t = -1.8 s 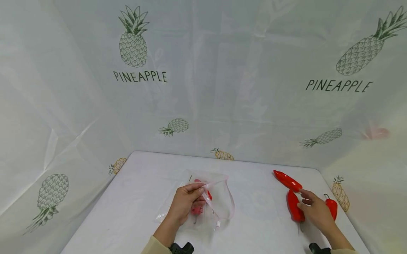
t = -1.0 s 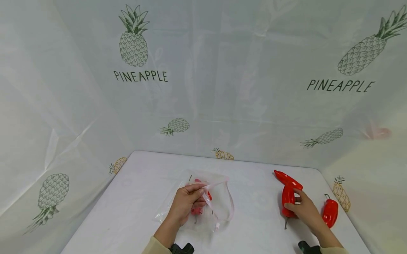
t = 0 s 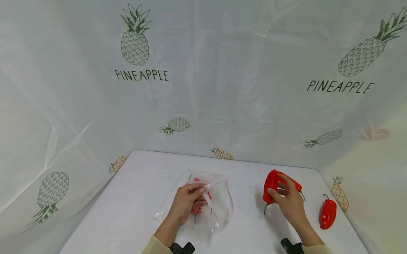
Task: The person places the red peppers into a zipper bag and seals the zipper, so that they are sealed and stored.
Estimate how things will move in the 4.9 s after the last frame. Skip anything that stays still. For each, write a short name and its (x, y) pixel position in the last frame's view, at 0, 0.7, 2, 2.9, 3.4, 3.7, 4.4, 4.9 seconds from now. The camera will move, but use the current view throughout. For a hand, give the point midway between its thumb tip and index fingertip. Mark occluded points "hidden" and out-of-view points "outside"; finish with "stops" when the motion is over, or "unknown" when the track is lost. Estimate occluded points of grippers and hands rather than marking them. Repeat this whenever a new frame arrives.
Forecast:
red pepper: (271, 187) (262, 185) (232, 189) (219, 200) (222, 197) (218, 197) (207, 203) hidden
left hand: (206, 190) (207, 189) (211, 188) (216, 191) (212, 188) unknown
right hand: (277, 184) (269, 183) (239, 187) (224, 199) (225, 194) (221, 195) stops

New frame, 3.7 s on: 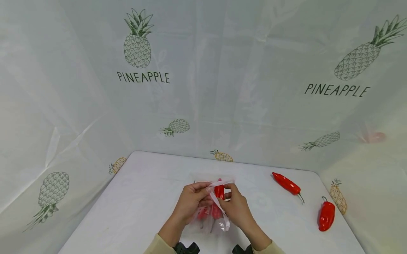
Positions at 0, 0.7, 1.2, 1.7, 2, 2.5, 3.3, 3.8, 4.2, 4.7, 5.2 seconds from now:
red pepper: (218, 198) (207, 204) hidden hidden hidden hidden hidden hidden hidden hidden hidden
right hand: (220, 196) (219, 197) (219, 197) (224, 198) (233, 196) (257, 192) (306, 194) (328, 198) (339, 207) (340, 214) (336, 215)

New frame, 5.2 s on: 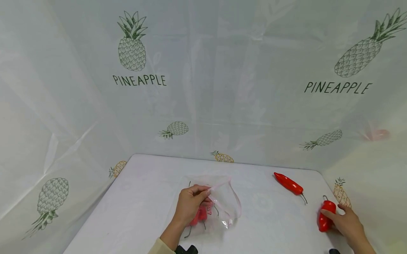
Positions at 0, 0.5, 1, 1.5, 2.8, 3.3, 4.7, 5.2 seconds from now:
plump red pepper: (327, 216) (317, 206) (301, 197) (286, 194) (246, 208) (236, 210) (218, 201) (218, 203)
right hand: (340, 215) (329, 205) (313, 191) (293, 186) (244, 200) (233, 202) (223, 197) (224, 197)

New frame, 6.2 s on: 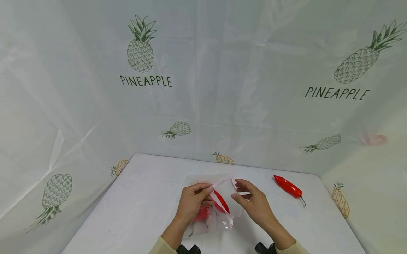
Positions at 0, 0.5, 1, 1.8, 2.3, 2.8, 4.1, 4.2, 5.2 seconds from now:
long red pepper: (288, 186) (288, 186) (288, 186) (288, 186) (288, 186) (285, 183) (283, 186) (283, 185) (271, 182)
right hand: (235, 190) (248, 184) (258, 181) (278, 177) (288, 177) (290, 180) (289, 188) (288, 188) (276, 181)

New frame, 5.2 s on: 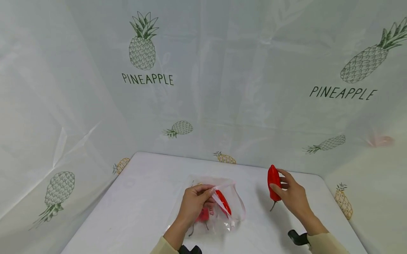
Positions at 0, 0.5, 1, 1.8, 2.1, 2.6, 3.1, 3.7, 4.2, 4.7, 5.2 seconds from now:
clear plastic zipper bag: (208, 206) (208, 205) (208, 204) (207, 205) (207, 205) (208, 204) (209, 202) (210, 203) (215, 198) (215, 202) (216, 202)
long red pepper: (274, 183) (261, 181) (246, 187) (224, 200) (226, 200) (218, 200) hidden hidden hidden hidden hidden
left hand: (216, 192) (216, 190) (217, 189) (217, 187) (218, 188) (216, 187) (211, 185) (210, 183) (216, 183) (224, 184) (225, 184)
right hand: (278, 181) (267, 178) (252, 184) (225, 202) (226, 199) (226, 194) (242, 200) (242, 206) (236, 186) (226, 182) (228, 181)

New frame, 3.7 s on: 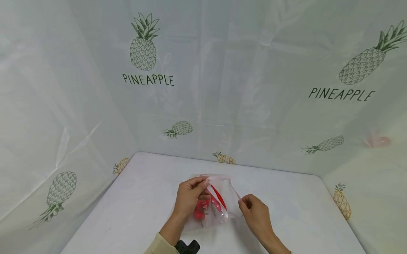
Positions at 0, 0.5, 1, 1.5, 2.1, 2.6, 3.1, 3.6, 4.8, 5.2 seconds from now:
clear plastic zipper bag: (210, 202) (215, 198) (215, 202) (216, 202) (216, 198) (217, 199) (218, 200) (219, 206) (219, 203) (223, 199)
left hand: (210, 183) (216, 183) (224, 184) (225, 184) (229, 185) (229, 186) (229, 188) (232, 196) (238, 210) (243, 230)
right hand: (242, 206) (236, 186) (226, 182) (228, 181) (231, 179) (234, 182) (236, 174) (237, 167) (246, 166) (255, 163)

